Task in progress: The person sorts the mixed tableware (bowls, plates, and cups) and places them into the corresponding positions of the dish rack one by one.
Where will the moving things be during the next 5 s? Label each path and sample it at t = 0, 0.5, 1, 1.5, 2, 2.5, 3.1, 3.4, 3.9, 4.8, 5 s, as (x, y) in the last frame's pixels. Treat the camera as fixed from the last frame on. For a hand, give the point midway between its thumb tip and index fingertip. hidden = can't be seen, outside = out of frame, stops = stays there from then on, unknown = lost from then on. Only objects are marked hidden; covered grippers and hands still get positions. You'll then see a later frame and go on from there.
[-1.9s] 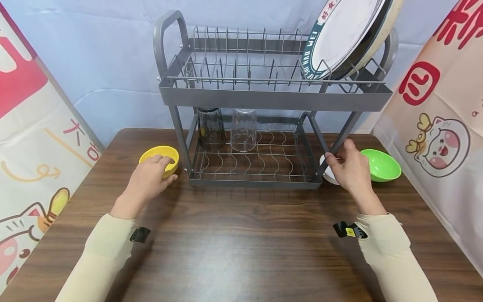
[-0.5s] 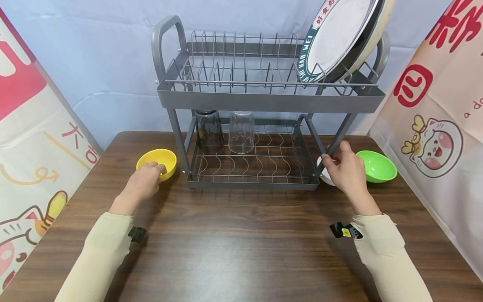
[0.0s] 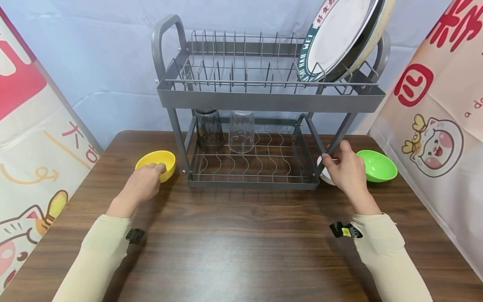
yellow bowl: (156, 164) (149, 164) (151, 172) (167, 184) (174, 190) (186, 181) (207, 161) (213, 157) stops
left hand: (165, 175) (160, 177) (164, 185) (171, 196) (175, 198) (180, 190) (200, 172) (207, 166) (209, 161) stops

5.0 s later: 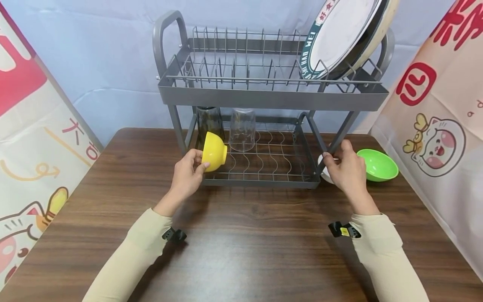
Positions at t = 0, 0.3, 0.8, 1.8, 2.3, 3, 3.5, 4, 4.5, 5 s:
left hand: (212, 160) (213, 160) (209, 159) (190, 159) (192, 151) stops
right hand: (336, 151) (336, 151) (336, 152) (336, 151) (335, 151) (335, 152) (337, 160) (340, 172) (344, 179) (343, 181)

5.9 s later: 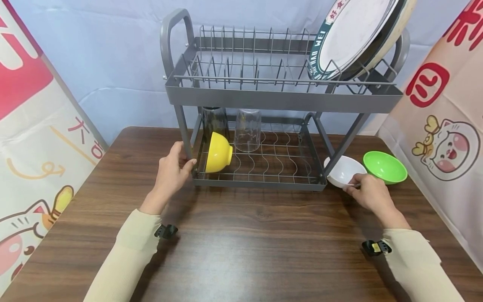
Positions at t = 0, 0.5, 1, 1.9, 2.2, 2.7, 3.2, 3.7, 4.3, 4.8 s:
white bowl: (345, 172) (359, 162) (363, 158) (377, 168) (380, 171) (381, 182) (369, 189) (351, 191) (329, 186) (314, 180)
right hand: (353, 188) (365, 179) (372, 175) (388, 184) (391, 189) (396, 202) (387, 206) (372, 206) (348, 199) (331, 191)

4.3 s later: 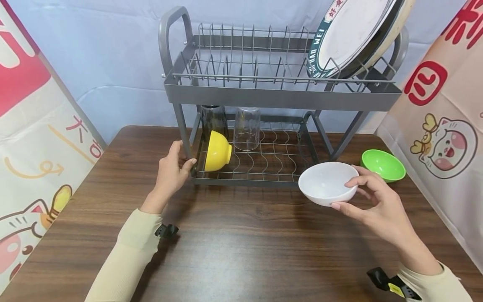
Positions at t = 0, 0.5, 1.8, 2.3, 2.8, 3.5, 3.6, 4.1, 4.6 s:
white bowl: (328, 184) (313, 178) (264, 157) (252, 154) (241, 153) (234, 155) stops
right hand: (347, 197) (330, 189) (277, 164) (261, 159) (247, 154) (241, 151) (239, 152) stops

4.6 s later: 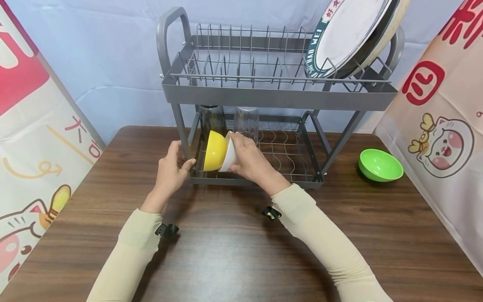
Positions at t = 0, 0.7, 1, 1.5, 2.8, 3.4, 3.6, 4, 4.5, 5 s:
right hand: (235, 151) (243, 160) (250, 166) unknown

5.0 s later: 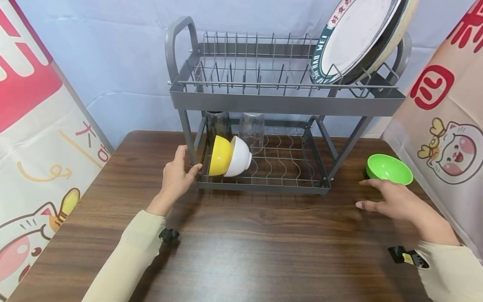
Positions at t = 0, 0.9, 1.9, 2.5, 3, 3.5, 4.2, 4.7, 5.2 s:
green bowl: (389, 170) (389, 170) (388, 171) (388, 170) (390, 171) (402, 160) (397, 161) (390, 170) (387, 180)
right hand: (363, 193) (384, 183) (392, 184) (398, 188) (401, 185) (410, 172) (408, 175) (402, 185) (402, 195)

